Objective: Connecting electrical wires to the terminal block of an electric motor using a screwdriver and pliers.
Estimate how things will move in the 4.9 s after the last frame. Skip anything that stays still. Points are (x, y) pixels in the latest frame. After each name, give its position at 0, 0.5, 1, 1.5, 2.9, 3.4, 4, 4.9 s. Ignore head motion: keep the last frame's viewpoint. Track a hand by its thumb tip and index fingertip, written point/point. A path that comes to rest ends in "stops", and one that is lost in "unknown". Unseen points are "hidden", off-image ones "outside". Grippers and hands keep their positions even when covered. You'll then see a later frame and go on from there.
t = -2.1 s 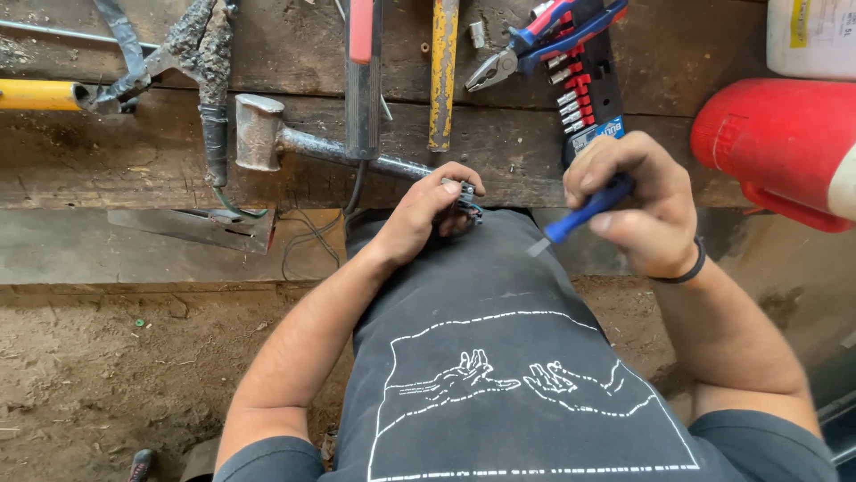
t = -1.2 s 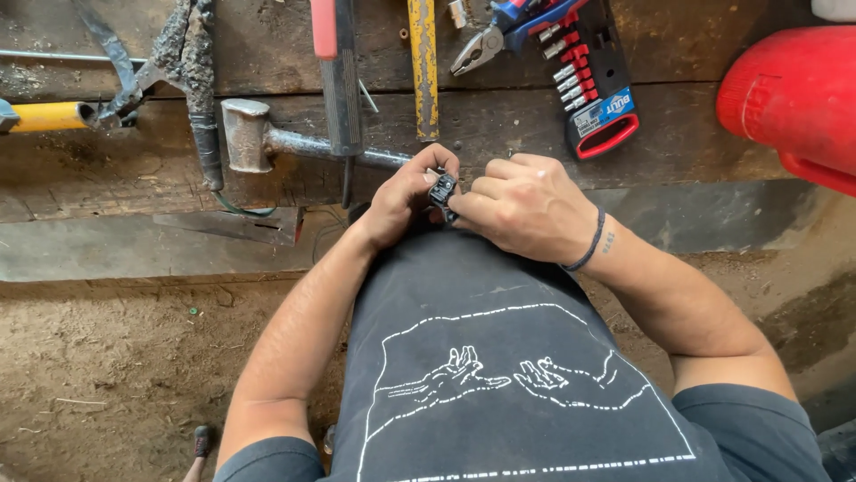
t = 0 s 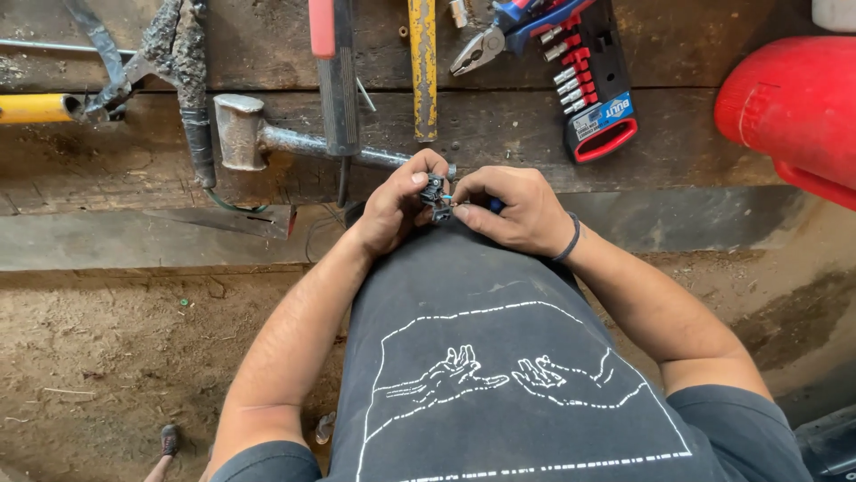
blue-handled screwdriver: (492, 205) (488, 201) hidden hidden (574, 213) (569, 193) (499, 224) (477, 221)
black pronged plug insert: (436, 194) (439, 199) (443, 194) (450, 199) (465, 201) stops
left hand: (423, 176)/(444, 177) (431, 182)/(444, 184) (436, 180)/(449, 184) (449, 187)/(449, 189) (465, 176)/(466, 171) (466, 174)/(474, 172) stops
right hand: (455, 205)/(455, 196) (448, 201)/(462, 202) (452, 200)/(475, 209) (455, 202)/(479, 214) (585, 142)/(568, 143) (571, 207)/(599, 168) (496, 233)/(499, 219) (492, 256)/(479, 232)

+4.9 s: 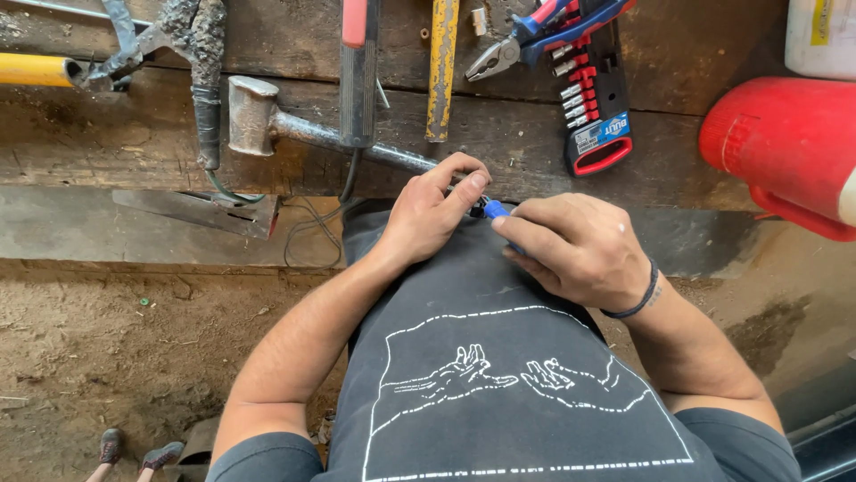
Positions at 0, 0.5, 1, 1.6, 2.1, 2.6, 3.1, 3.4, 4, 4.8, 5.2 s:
blue-handled screwdriver: (500, 214) (506, 222) (512, 218) (497, 210) (501, 223) (502, 227) (482, 206) (488, 208) (483, 211) (503, 223) (498, 228)
black pronged plug insert: (476, 205) (475, 206) (474, 205) (473, 206) (469, 205) (466, 206) (465, 208) (465, 207) (468, 207) (444, 203) (429, 209)
left hand: (484, 174)/(489, 175) (480, 176)/(487, 180) (478, 177)/(485, 181) (477, 182)/(484, 183) (469, 179)/(477, 182) (466, 176)/(471, 185) (462, 175)/(471, 186) (463, 173)/(472, 183) (468, 174)/(470, 177) (451, 199)/(463, 177) (408, 223)/(418, 197)
right hand: (513, 249)/(500, 226) (494, 242)/(517, 214) (507, 238)/(536, 212) (525, 231)/(505, 211) (502, 244)/(526, 216) (489, 249)/(549, 246) (507, 208)/(484, 210) (521, 216)/(489, 216) (510, 232)/(496, 210) (512, 235)/(506, 200) (497, 241)/(490, 215)

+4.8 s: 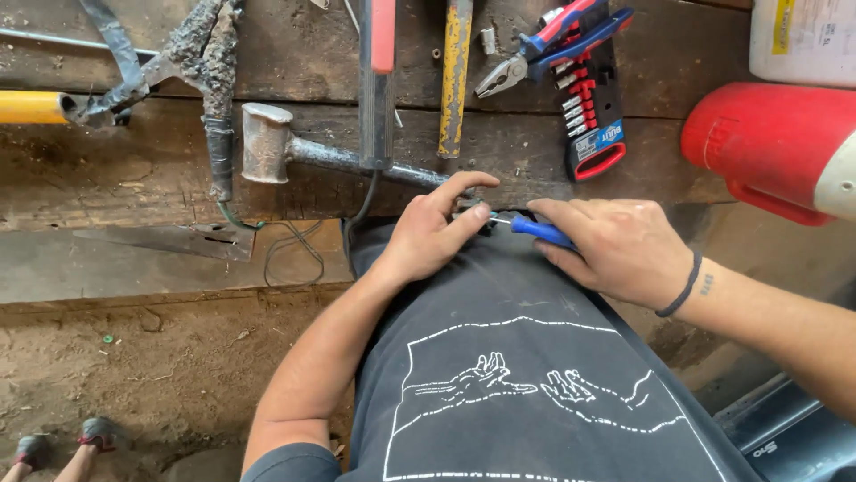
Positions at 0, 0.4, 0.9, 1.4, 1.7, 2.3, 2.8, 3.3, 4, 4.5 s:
blue-handled screwdriver: (535, 229) (530, 234) (537, 240) (527, 238) (510, 242) (525, 242) (518, 240) (509, 236) (505, 232) (509, 238)
black pronged plug insert: (476, 214) (454, 220) (472, 223) (489, 224) (493, 224) (497, 222) (496, 220) (499, 222) hidden hidden
dark power cable: hidden (478, 213) (506, 215) hidden hidden hidden hidden hidden hidden hidden
left hand: (485, 210)/(491, 187) (434, 235)/(443, 208) (481, 235)/(477, 214) (492, 237)/(474, 225) (495, 238)/(472, 231) (481, 223)/(473, 231) (479, 224)/(470, 231) (480, 220)/(474, 229) stops
right hand: (545, 240)/(537, 207) (531, 247)/(521, 222) (548, 253)/(538, 228) (550, 252)/(531, 225) (547, 256)/(520, 233) (522, 252)/(531, 240) (510, 245)/(538, 254) (522, 248)/(533, 235) (508, 235)/(520, 264) (511, 247)/(538, 246)

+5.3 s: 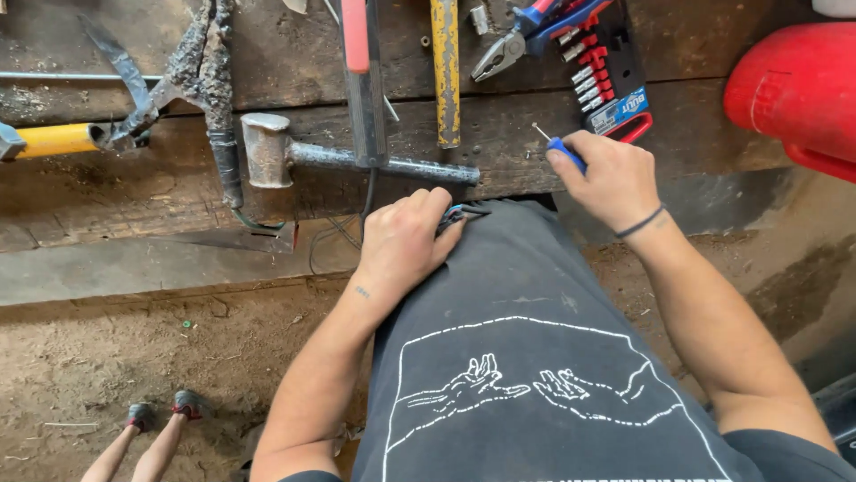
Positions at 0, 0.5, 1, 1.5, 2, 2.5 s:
blue-handled screwdriver: (562, 150) (541, 117) stops
black pronged plug insert: (449, 217) (464, 236) (446, 285) (417, 303) (384, 298) (398, 278)
dark power cable: (475, 210) (503, 207) (476, 264) (453, 290) (412, 297) hidden
left hand: (462, 225)/(439, 214) (485, 234)/(456, 235) (465, 282)/(453, 276) (444, 303)/(420, 284) (409, 314)/(393, 272) (395, 294)/(386, 247)
right hand: (555, 157)/(564, 149) (493, 219)/(484, 195) (486, 253)/(480, 256) (464, 288)/(468, 286) (408, 307)/(409, 290) (418, 281)/(418, 284)

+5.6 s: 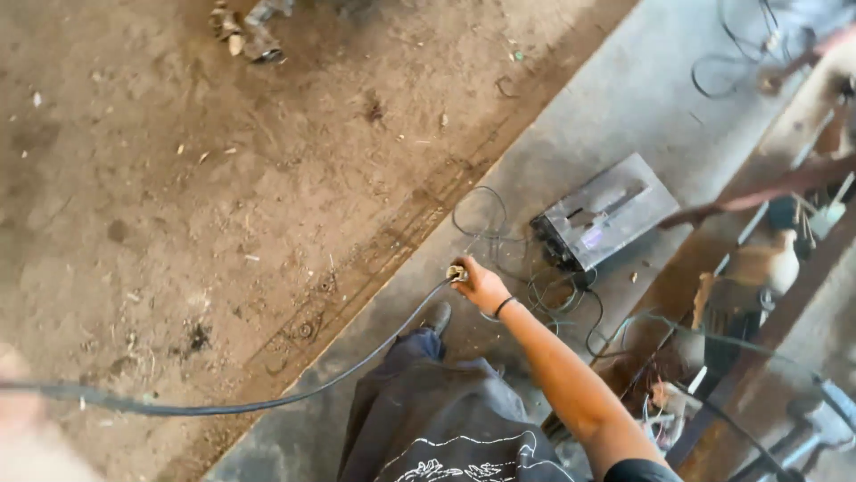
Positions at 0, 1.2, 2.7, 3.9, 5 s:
black pronged plug insert: hidden hidden (485, 340) (504, 381) (535, 366)
white plug cover: (457, 273) (588, 356) (548, 366) (522, 391) (549, 386)
dark power cable: (321, 388) (571, 294) (521, 355) (505, 321) (593, 348)
left hand: outside (493, 339)/(493, 295) (498, 369)/(508, 334) (513, 404)/(535, 359) (528, 383)/(561, 381)
right hand: (454, 287)/(457, 266) (562, 361)/(602, 347) (551, 385)/(550, 350) (522, 401)/(525, 377) (540, 402)/(566, 388)

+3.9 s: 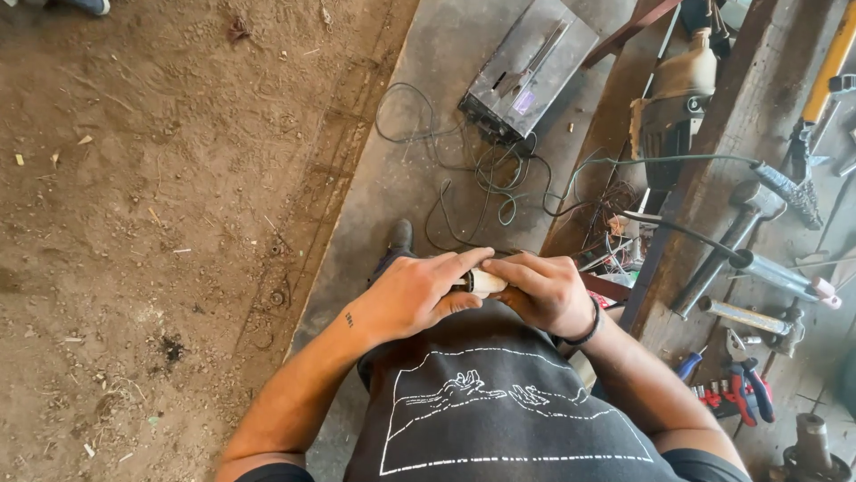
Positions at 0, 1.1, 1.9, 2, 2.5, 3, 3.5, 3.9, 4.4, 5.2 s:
black pronged plug insert: (467, 281) (493, 254) (649, 306) (657, 302) (672, 328) (682, 333) (676, 335) (674, 333) (652, 325) (587, 281)
white plug cover: (488, 283) (513, 267) (654, 318) (663, 313) (680, 324) (691, 330) (683, 329) hidden hidden hidden
dark power cable: (448, 221) (544, 212) (676, 295) (684, 295) (687, 280) (688, 284) (679, 281) (632, 261) (595, 260) (592, 204)
left hand: (482, 300)/(491, 248) (490, 274)/(523, 257) (663, 321)/(648, 318) (670, 317)/(657, 312) (693, 346)/(682, 320) (704, 353)/(692, 320) (690, 354)/(689, 318) (691, 353)/(680, 320) (671, 345)/(657, 308) (603, 307)/(596, 280)
right hand: (492, 291)/(487, 268) (508, 287)/(529, 263) (656, 354)/(659, 349) (653, 351)/(656, 351) (715, 341)/(705, 332) (709, 347)/(702, 339) (694, 343)/(692, 335) (668, 337)/(666, 340) (647, 318)/(641, 326) (620, 292)/(624, 285)

